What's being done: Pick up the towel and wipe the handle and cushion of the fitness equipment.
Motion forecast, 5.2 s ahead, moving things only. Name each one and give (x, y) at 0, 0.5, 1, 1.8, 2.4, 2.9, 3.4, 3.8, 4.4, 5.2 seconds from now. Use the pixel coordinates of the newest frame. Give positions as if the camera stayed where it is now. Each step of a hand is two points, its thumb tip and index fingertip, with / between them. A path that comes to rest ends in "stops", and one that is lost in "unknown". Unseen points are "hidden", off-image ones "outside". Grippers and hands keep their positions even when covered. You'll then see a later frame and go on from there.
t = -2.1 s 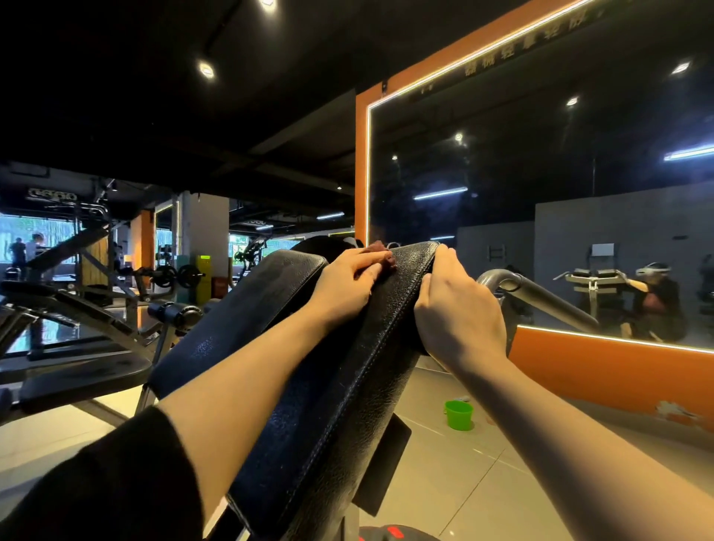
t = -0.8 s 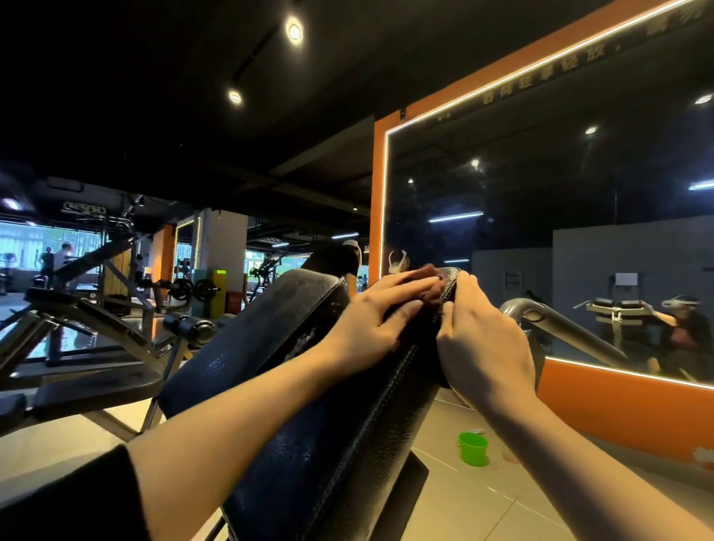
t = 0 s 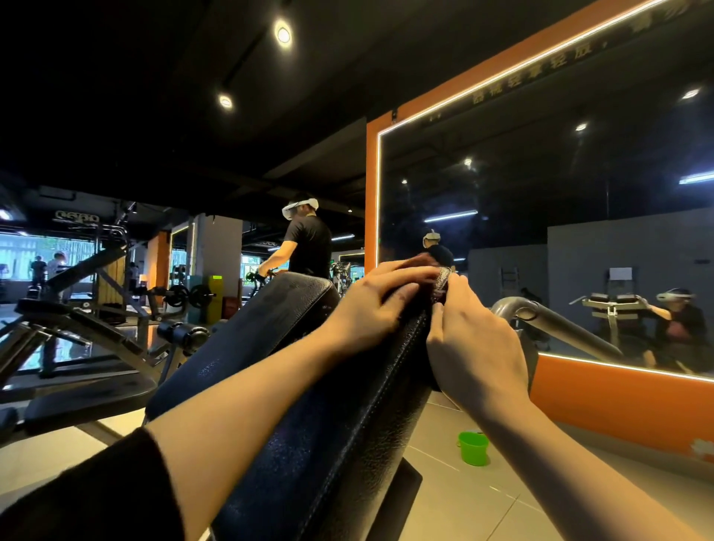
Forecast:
dark red towel: (424, 271) (365, 298) (354, 305) (359, 369) (252, 414) (259, 434) (289, 436) (334, 396) (359, 351) (353, 321)
left hand: (409, 289)/(427, 271) (350, 313)/(367, 294) (349, 318)/(365, 294) (349, 411)/(369, 363) (249, 435)/(267, 398) (289, 480)/(256, 366) (304, 415)/(302, 349) (247, 465)/(258, 406) (274, 477)/(263, 410) (266, 488)/(259, 420)
right hand: (443, 290)/(439, 284) (444, 297)/(447, 275) (441, 298)/(442, 284) (375, 393)/(396, 337) (327, 437)/(349, 374) (237, 450)/(276, 389) (293, 388)/(289, 362) (282, 390)/(309, 344) (308, 345)/(346, 308) (324, 326)/(349, 287)

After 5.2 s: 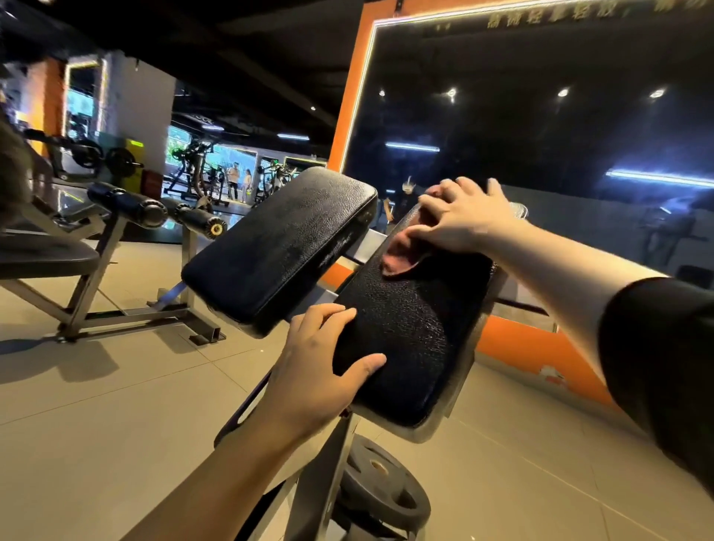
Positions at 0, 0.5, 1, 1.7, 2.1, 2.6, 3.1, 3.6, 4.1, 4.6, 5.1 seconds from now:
dark red towel: (422, 234) (406, 263) (404, 267) (347, 318) (381, 305) (456, 247) (423, 230) (415, 230) (424, 221) (426, 228) (403, 221)
left hand: (381, 351)/(359, 301) (367, 370)/(333, 313) (342, 390)/(327, 320) (362, 390)/(331, 325) (381, 373)/(348, 308) (381, 356)/(372, 295) (382, 361)/(370, 293) (386, 363)/(372, 293) (387, 357)/(372, 295) stops
right hand: (402, 233)/(416, 201) (376, 267)/(390, 226) (384, 278)/(388, 240) (359, 353)/(351, 344) (380, 334)/(370, 324) (426, 262)/(439, 233) (388, 245)/(403, 211) (388, 239)/(392, 245) (409, 214)/(408, 207) (423, 231)/(414, 227) (402, 230)/(399, 226)

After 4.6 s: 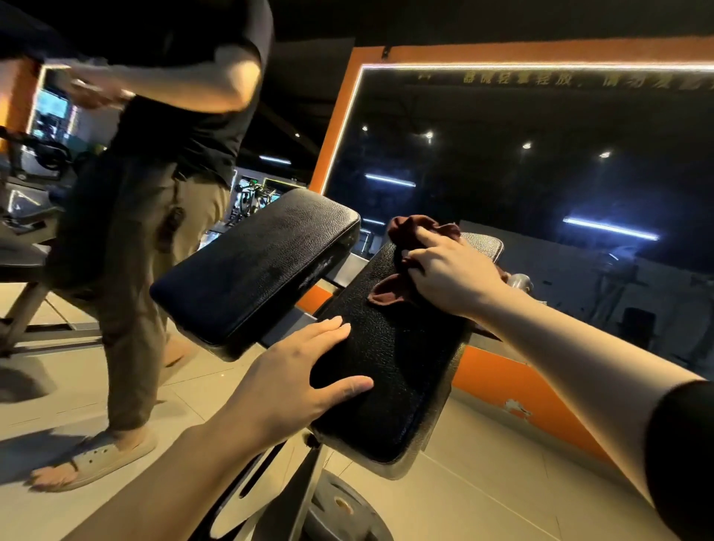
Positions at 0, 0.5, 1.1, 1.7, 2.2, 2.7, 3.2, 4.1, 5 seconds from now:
dark red towel: (411, 254) (387, 246) (370, 270) (437, 260) (413, 273) (380, 301) (402, 320) (388, 347) (413, 286)
left hand: (369, 384)/(356, 318) (369, 380)/(356, 315) (370, 376)/(350, 320) (375, 380)/(353, 317) (371, 384)/(334, 320) (344, 420)/(296, 331) (341, 407)/(313, 330) (406, 351)/(400, 316) (422, 278)/(424, 249)
right hand: (408, 257)/(398, 253) (386, 255)/(382, 251) (367, 288)/(365, 287) (420, 275)/(415, 270) (428, 286)/(407, 268) (400, 313)/(373, 296) (429, 332)/(405, 315) (458, 360)/(441, 310) (510, 293)/(511, 277)

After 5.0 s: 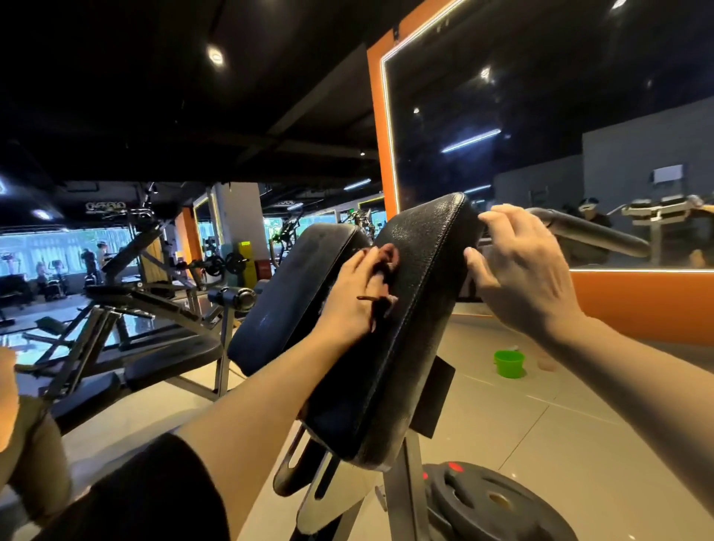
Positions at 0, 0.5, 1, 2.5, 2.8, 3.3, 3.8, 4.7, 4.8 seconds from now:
dark red towel: (382, 281) (438, 240) (407, 223) (418, 230) (413, 237) (419, 253) (387, 265) (333, 329) (366, 333)
left hand: (381, 271)/(382, 242) (429, 233)/(434, 204) (408, 218)/(413, 202) (415, 226)/(425, 201) (407, 245)/(423, 209) (392, 285)/(415, 240) (365, 302)/(385, 258) (338, 359)/(353, 313) (352, 383)/(373, 332)
right hand: (465, 251)/(481, 228) (469, 205)/(468, 184) (470, 198)/(469, 190) (461, 206)/(463, 192) (459, 222)/(462, 205) (442, 246)/(451, 213) (425, 257)/(454, 222) (409, 300)/(438, 254) (412, 303)/(438, 257)

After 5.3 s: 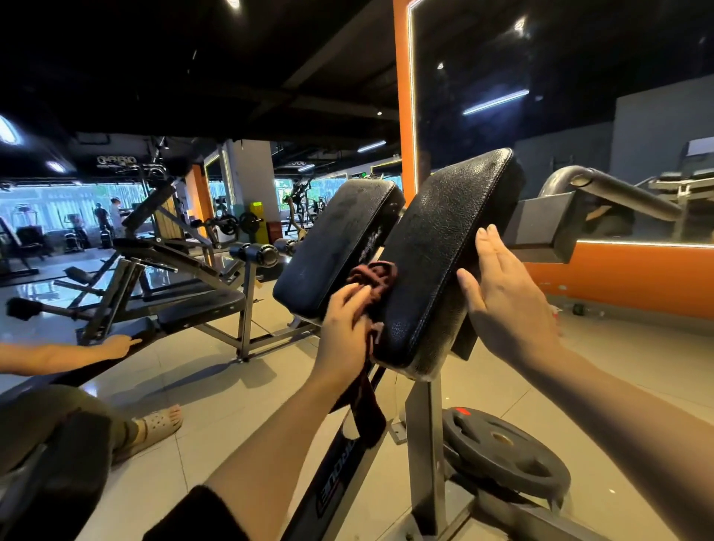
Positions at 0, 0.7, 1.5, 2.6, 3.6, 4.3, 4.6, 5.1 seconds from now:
dark red towel: (371, 299) (392, 320) (519, 238) (454, 298) (338, 281) (397, 185) (403, 193) (402, 203)
left hand: (361, 313)/(366, 282) (377, 346)/(390, 308) (524, 215)/(522, 182) (396, 340)/(399, 318) (343, 262)/(317, 228) (390, 192)/(399, 162) (397, 207)/(405, 191) (391, 218)/(400, 217)
right hand: (459, 268)/(481, 224) (458, 286)/(476, 241) (528, 238)/(542, 187) (452, 314)/(458, 274) (341, 303)/(343, 252) (415, 188)/(420, 188) (420, 190)/(422, 192) (419, 194)/(424, 201)

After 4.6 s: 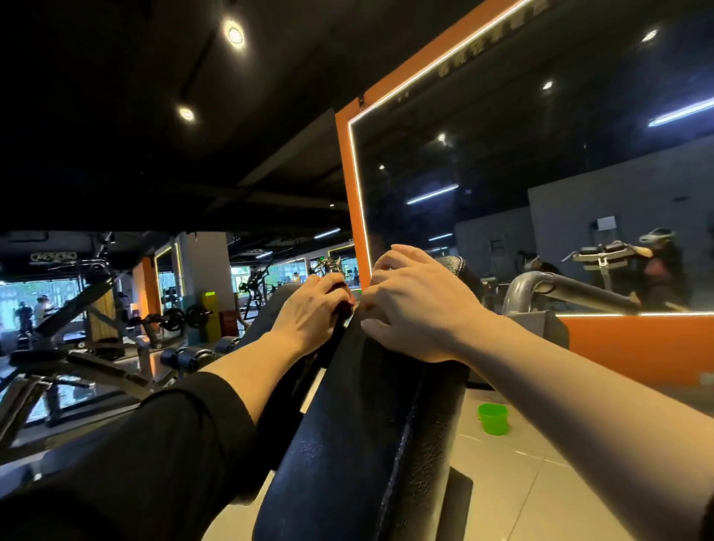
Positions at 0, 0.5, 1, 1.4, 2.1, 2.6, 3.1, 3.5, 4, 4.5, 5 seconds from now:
dark red towel: (344, 301) (345, 312) (338, 336) (347, 317) (352, 312) (345, 296) (347, 311) (347, 307) (338, 342) (308, 405) (306, 402)
left hand: (338, 318)/(347, 298) (332, 332)/(343, 330) (329, 344)/(336, 343) (338, 323)/(348, 320) (338, 333)/(349, 330) (331, 311)/(345, 304) (336, 320)/(343, 317) (330, 322)/(344, 320) (309, 353)/(326, 359) (279, 420)/(293, 418) (267, 429)/(288, 420)
right hand: (355, 313)/(361, 310) (355, 318)/(364, 322) (348, 319)/(357, 319) (346, 320)/(353, 315) (349, 319)/(356, 315) (349, 322)/(356, 314) (349, 322)/(354, 312) (348, 324)/(351, 311) (353, 322)/(353, 309) (352, 353)/(363, 332) (356, 351)/(365, 330)

